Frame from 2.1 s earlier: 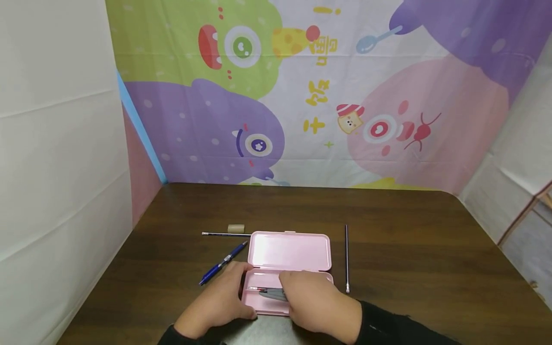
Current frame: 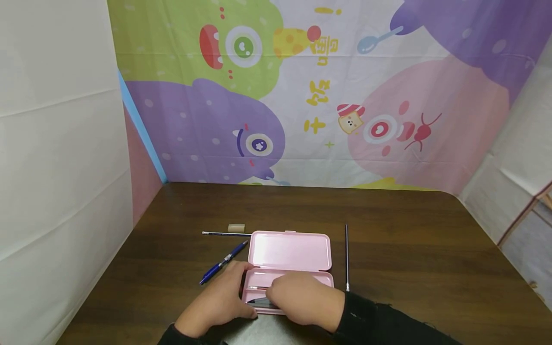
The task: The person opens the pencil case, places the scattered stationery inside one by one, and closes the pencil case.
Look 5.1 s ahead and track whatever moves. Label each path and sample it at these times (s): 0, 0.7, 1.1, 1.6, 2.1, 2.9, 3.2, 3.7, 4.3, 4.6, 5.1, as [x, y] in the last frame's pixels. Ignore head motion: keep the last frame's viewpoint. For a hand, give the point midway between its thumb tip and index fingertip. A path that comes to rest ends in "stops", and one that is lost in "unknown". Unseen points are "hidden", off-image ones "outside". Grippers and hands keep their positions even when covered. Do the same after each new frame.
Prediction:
dark blue pencil: [347, 258] [347, 258] [347, 258] [347, 258] [350, 259] [352, 253] [352, 250] [347, 240] [315, 247] [303, 257] [288, 270]
right hand: [274, 299] [284, 298] [296, 279] [338, 246] [346, 257] [349, 255] [348, 249] [341, 238] [312, 246] [301, 255] [294, 269]

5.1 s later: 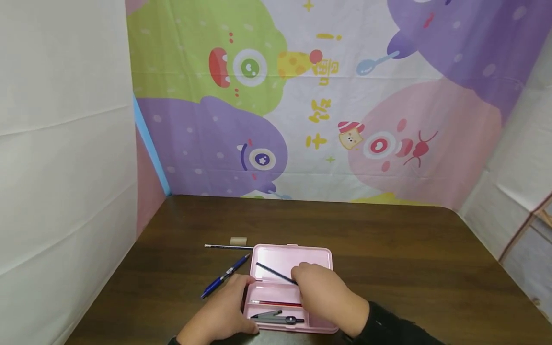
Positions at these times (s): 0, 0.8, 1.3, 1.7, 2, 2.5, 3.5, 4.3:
dark blue pencil: [291, 281] [281, 292] [281, 292] [286, 295] [299, 298] stops
left hand: [256, 297] [256, 298] [256, 298] [256, 297] [256, 297] [256, 297] [257, 296] [229, 261]
right hand: [297, 281] [292, 295] [289, 294] [294, 294] [294, 293] [313, 286] [322, 299] [324, 299]

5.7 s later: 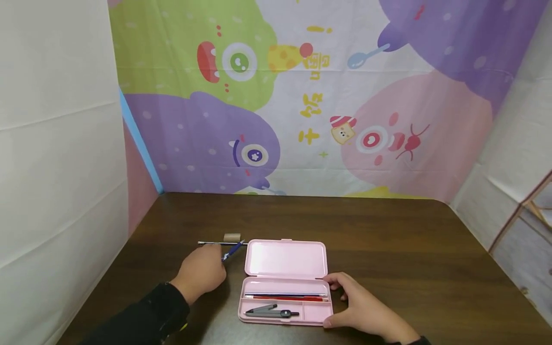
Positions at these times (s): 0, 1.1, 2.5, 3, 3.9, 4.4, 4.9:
blue ballpoint pen: [226, 256] [290, 277] [292, 286] [293, 285] [287, 285] stops
left hand: [220, 258] [280, 277] [277, 282] [280, 282] [239, 233] [232, 224] [234, 232]

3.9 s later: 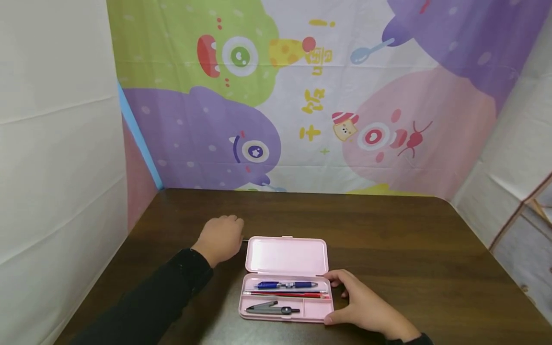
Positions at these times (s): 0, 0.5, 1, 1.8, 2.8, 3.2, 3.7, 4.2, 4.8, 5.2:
tan eraser: [233, 234] [233, 234] [235, 234] [228, 231] [270, 247] [300, 273] [322, 296] [327, 306] stops
left hand: [240, 231] [232, 221] [234, 229] [229, 228] [269, 245] [299, 268] [316, 291] [321, 301] [312, 301] [316, 301]

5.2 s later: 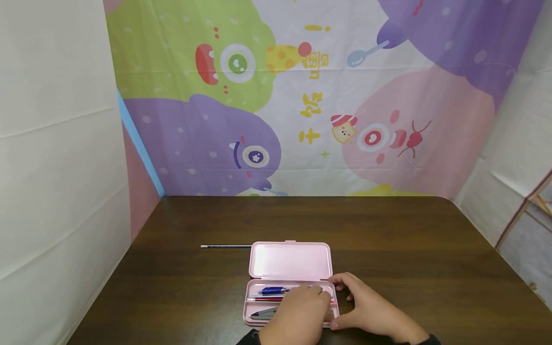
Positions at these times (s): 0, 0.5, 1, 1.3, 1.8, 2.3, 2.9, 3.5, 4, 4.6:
dark blue pencil: [227, 246] [227, 246] [227, 246] [227, 246] [227, 246] [227, 246] [227, 246] [237, 250] [236, 256] [240, 243]
left hand: [320, 305] [322, 305] [320, 306] [321, 306] [304, 288] [252, 240] [235, 234] [229, 245] [224, 253] [226, 251]

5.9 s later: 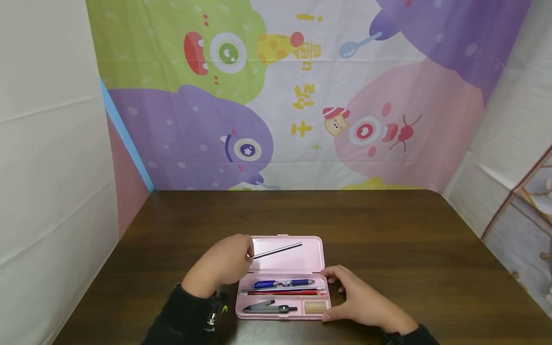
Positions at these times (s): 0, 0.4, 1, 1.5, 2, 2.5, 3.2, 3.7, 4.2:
dark blue pencil: [267, 253] [284, 273] [288, 284] [291, 286] [290, 286] [289, 286] [281, 286] stops
left hand: [250, 254] [264, 269] [267, 276] [271, 277] [269, 278] [269, 277] [252, 237] [248, 225] [249, 227]

